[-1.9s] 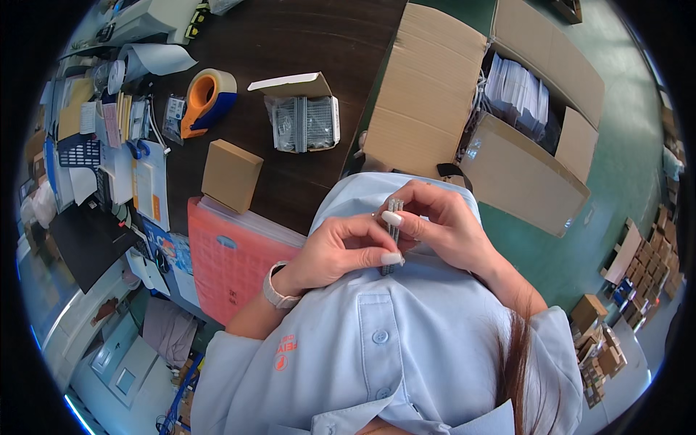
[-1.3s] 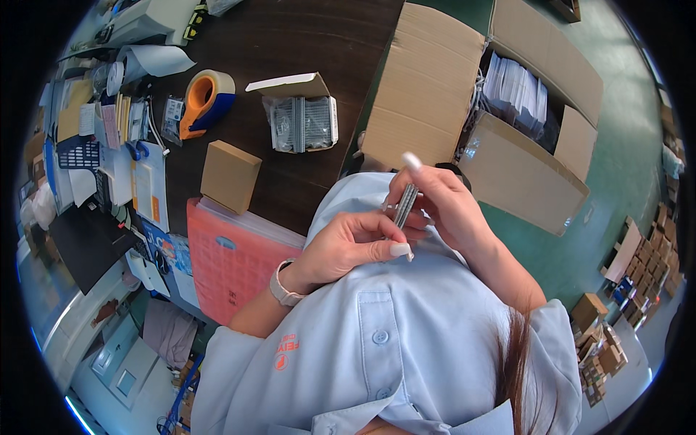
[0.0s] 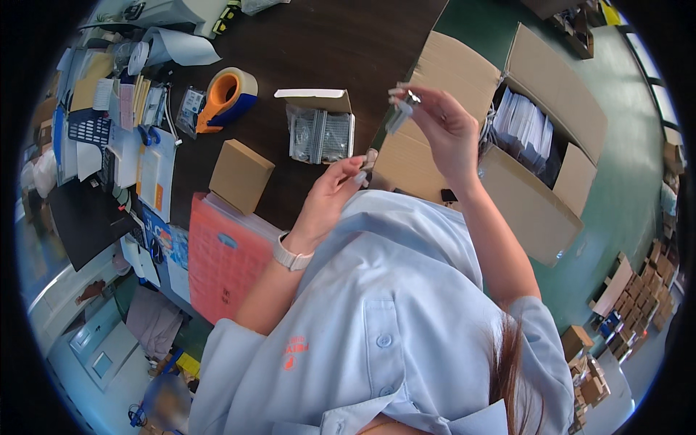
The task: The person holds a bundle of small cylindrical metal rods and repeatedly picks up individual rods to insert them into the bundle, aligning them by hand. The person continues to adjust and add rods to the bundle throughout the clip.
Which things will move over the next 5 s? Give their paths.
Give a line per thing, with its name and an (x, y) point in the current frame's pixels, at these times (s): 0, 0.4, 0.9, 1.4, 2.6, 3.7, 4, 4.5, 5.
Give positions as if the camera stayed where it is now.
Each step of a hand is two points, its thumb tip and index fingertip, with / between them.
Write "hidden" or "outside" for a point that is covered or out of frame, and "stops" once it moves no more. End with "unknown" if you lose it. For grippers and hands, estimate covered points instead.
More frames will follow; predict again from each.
bundle of thin metal rods: (402, 112) (379, 92) (383, 95) (402, 145) (409, 204) (417, 212) stops
left hand: (361, 177)/(368, 167) (352, 196)/(358, 193) (340, 175)/(345, 176) (341, 159)/(339, 155) (387, 190)/(370, 196) (360, 167)/(364, 181) (356, 187)/(367, 184) (363, 184)/(357, 189) (364, 190)/(354, 193)
right hand: (408, 108)/(404, 89) (384, 100)/(383, 90) (377, 97)/(376, 88) (393, 143)/(388, 150) (398, 213)/(392, 217) (398, 211)/(392, 207) (402, 217)/(395, 210) stops

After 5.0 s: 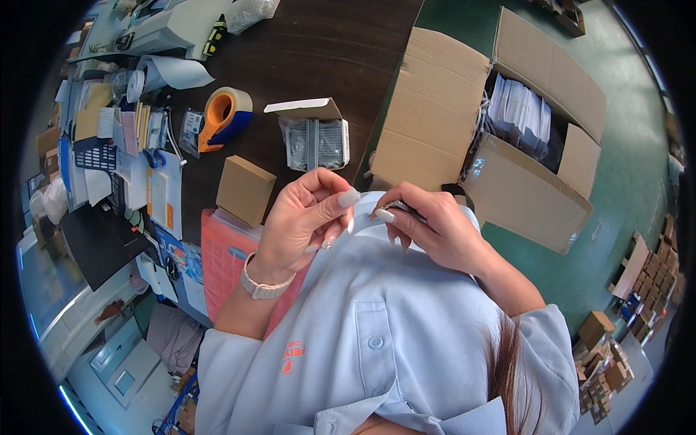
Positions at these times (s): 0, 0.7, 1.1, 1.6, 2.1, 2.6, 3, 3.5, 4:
bundle of thin metal rods: (405, 209) (417, 212) (423, 221) (402, 232) (397, 232) stops
left hand: (348, 194)/(340, 197) (350, 272)/(334, 257) (359, 261)/(353, 246) (364, 253)/(363, 243) (365, 216)/(366, 213) (378, 226)/(371, 225) (373, 217)/(369, 220) (377, 229)/(364, 233) (378, 223)/(366, 230)
right hand: (390, 212)/(383, 213) (404, 211)/(395, 213) (404, 210)/(404, 202) (392, 217)/(383, 217) (396, 217)/(390, 225) (399, 221)/(390, 230) (395, 225)/(387, 231) (386, 244)/(384, 234) (384, 242)/(386, 233)

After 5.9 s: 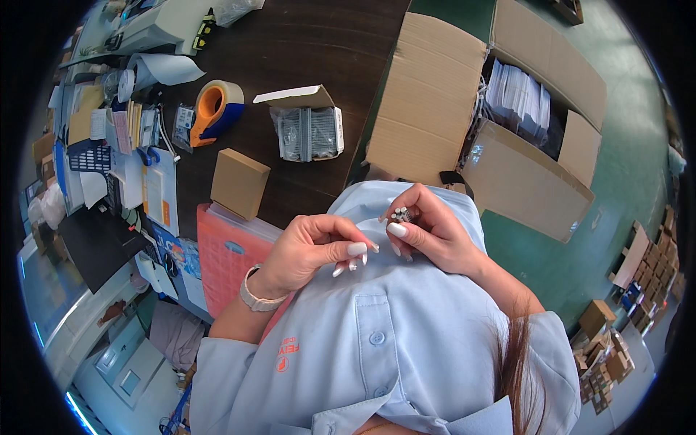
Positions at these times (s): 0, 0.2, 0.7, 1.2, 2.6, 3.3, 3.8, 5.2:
bundle of thin metal rods: (400, 217) (400, 226) (409, 236) (418, 239) (366, 85) (400, 149) (388, 192) (376, 207)
left hand: (359, 247)/(367, 247) (360, 255)/(363, 254) (367, 272)/(364, 264) (367, 264)/(359, 261) (340, 229)/(339, 232) (331, 162)/(327, 155) (359, 180)/(355, 170) (383, 210)/(398, 217)
right hand: (396, 224)/(390, 219) (407, 219)/(379, 230) (410, 218)/(399, 250) (417, 204)/(400, 243) (342, 82)/(360, 93) (367, 181)/(395, 166) (369, 223)/(376, 208) (393, 192)/(405, 195)

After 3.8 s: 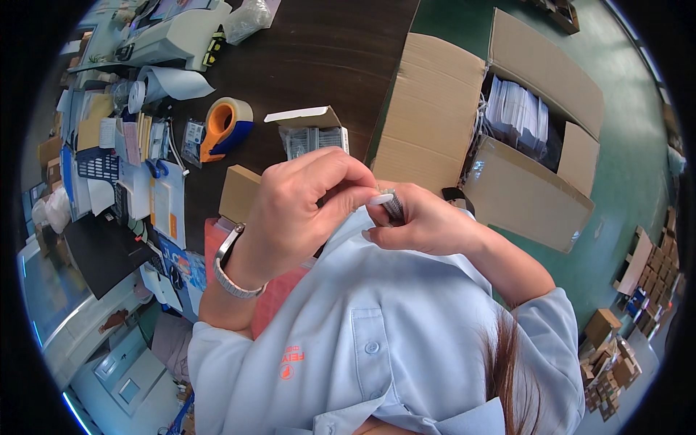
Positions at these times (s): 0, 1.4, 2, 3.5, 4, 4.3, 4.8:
bundle of thin metal rods: (393, 208) (382, 222) (386, 228) (382, 248) (384, 260) (384, 253) (388, 258)
left hand: (366, 196)/(362, 187) (389, 224)/(403, 232) (392, 232)/(407, 237) (394, 254)/(395, 261) (396, 268)/(392, 281) (394, 261)/(400, 274) (397, 264)/(403, 276)
right hand: (375, 237)/(382, 223) (398, 208)/(409, 211) (399, 208)/(404, 231) (406, 239)/(416, 244) (412, 248)/(412, 265) (416, 220)/(420, 229) (406, 225)/(401, 230)

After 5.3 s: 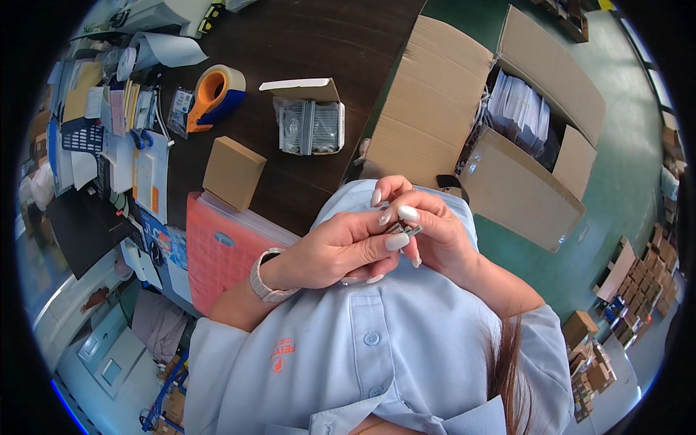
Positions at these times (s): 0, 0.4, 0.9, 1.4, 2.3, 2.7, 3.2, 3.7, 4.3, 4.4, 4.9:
bundle of thin metal rods: (397, 231) (386, 224) (386, 227) (385, 223) (383, 207) (382, 223) (387, 219) (385, 229) (382, 219) (382, 217) (348, 184)
left hand: (400, 237)/(414, 257) (392, 234)/(401, 248) (387, 237)/(388, 243) (385, 231)/(396, 228) (384, 214)/(395, 212) (390, 233)/(399, 231) (389, 230)/(400, 231) (387, 242)/(393, 228) (387, 229)/(395, 226) (387, 226)/(398, 226) (337, 143)/(363, 136)
right hand: (410, 205)/(385, 224) (417, 203)/(407, 195) (417, 226)/(419, 217) (417, 226)/(421, 217) (409, 207)/(405, 196) (407, 224)/(396, 210) (414, 218)/(409, 191) (422, 232)/(422, 220) (416, 228)/(425, 221) (413, 226)/(424, 219) (435, 156)/(412, 170)

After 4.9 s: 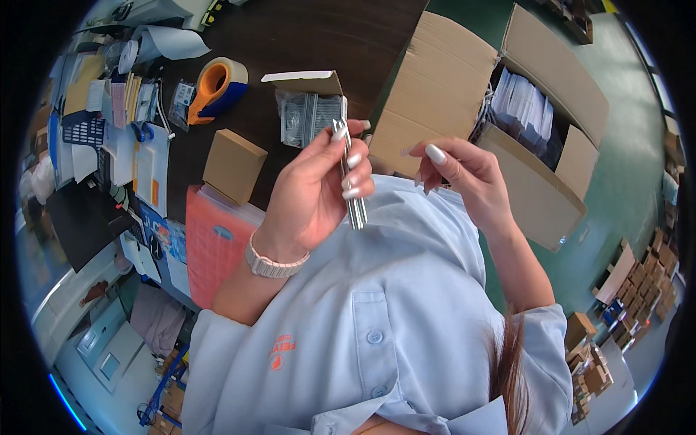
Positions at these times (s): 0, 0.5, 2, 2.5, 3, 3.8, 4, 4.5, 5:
bundle of thin metal rods: (350, 177) (349, 173) (347, 218) (342, 203) (265, 171) (285, 160) (290, 165) (330, 209) (331, 207)
left hand: (340, 135)/(367, 128) (339, 132)/(364, 131) (338, 174)/(355, 212) (318, 135)/(337, 174) (264, 149)/(265, 174) (288, 150)/(299, 165) (290, 171)/(310, 180) (325, 224)/(349, 220) (322, 230)/(337, 235)
right hand: (440, 150)/(415, 164) (419, 200)/(408, 213) (446, 179)/(421, 170) (433, 175)/(411, 190) (410, 183)/(399, 202) (375, 197)/(370, 199) (360, 189)/(353, 180) (359, 206)/(353, 195) (377, 207)/(352, 180)

